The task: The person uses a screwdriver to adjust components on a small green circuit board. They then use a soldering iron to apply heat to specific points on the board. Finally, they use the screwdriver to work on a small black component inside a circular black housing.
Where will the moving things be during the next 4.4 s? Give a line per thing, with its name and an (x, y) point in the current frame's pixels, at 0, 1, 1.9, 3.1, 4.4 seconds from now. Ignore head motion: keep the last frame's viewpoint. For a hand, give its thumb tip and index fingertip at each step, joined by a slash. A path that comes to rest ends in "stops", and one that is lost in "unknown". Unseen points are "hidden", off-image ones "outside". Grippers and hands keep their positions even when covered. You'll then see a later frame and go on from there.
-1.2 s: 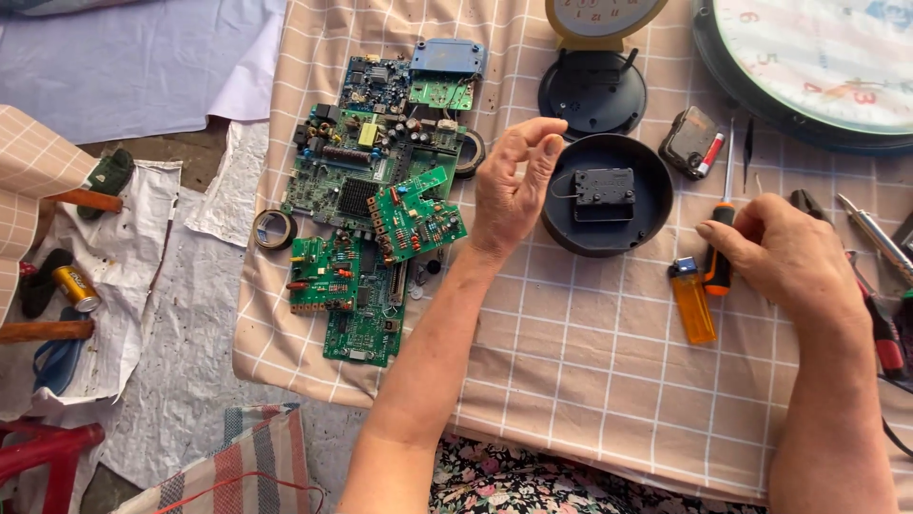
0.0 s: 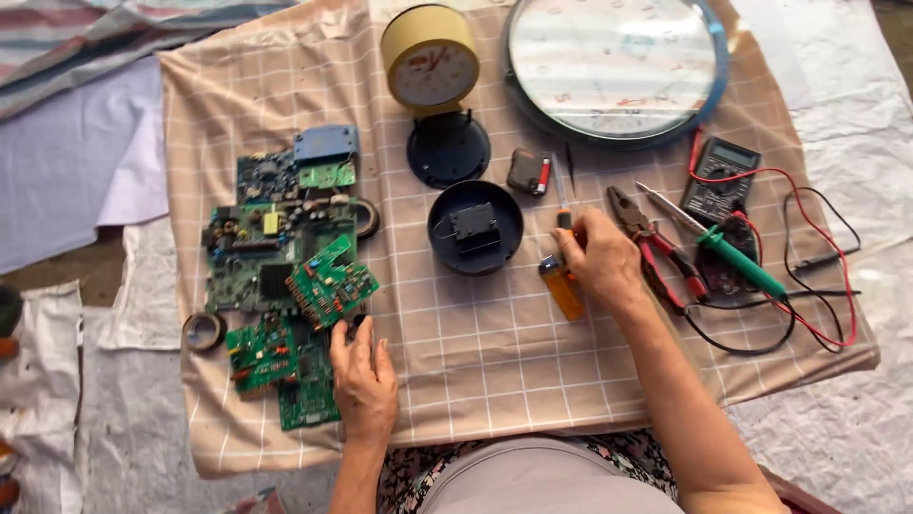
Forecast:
green soldering iron: (720, 247) (720, 247) (720, 247) (720, 247) (779, 282)
orange lighter: (562, 288) (562, 288) (562, 288) (587, 308) (589, 298)
translucent glue stick: hidden (653, 290) (649, 286) (634, 260) (634, 260)
left hand: (382, 347)/(365, 324) (379, 333)/(380, 320) (437, 346)/(435, 333) stops
right hand: (561, 236)/(579, 236) (620, 318)/(623, 306) (662, 337)/(661, 307) (589, 330)/(594, 307) (830, 326)/(872, 310)

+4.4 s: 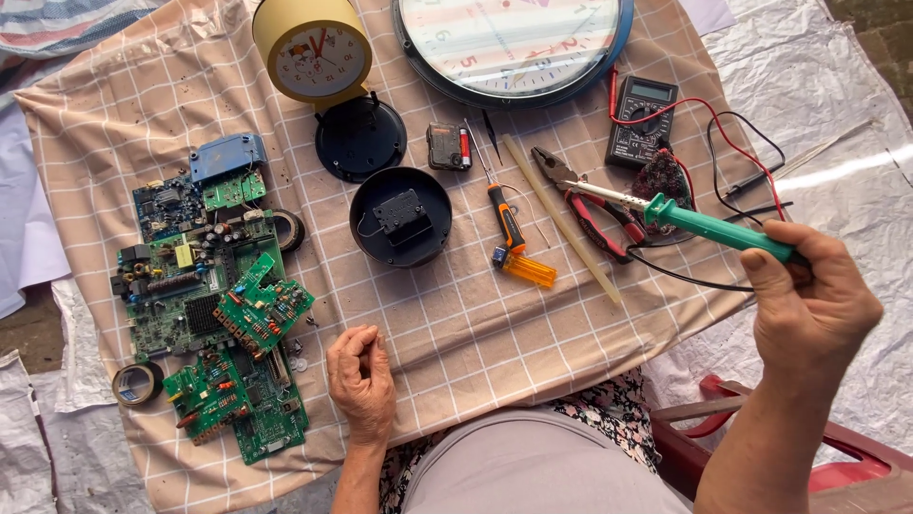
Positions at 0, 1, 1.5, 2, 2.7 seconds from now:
green soldering iron: (685, 218) (562, 359) (535, 340) (591, 403) (602, 425)
left hand: (384, 341)/(374, 330) (419, 364)/(430, 349) (400, 368)/(410, 356) (411, 364)/(421, 352) (415, 361)/(423, 349)
right hand: (742, 252)/(777, 229) (655, 366)/(665, 312) (739, 402)/(731, 393) (577, 375)/(550, 354) (590, 399)/(566, 377)

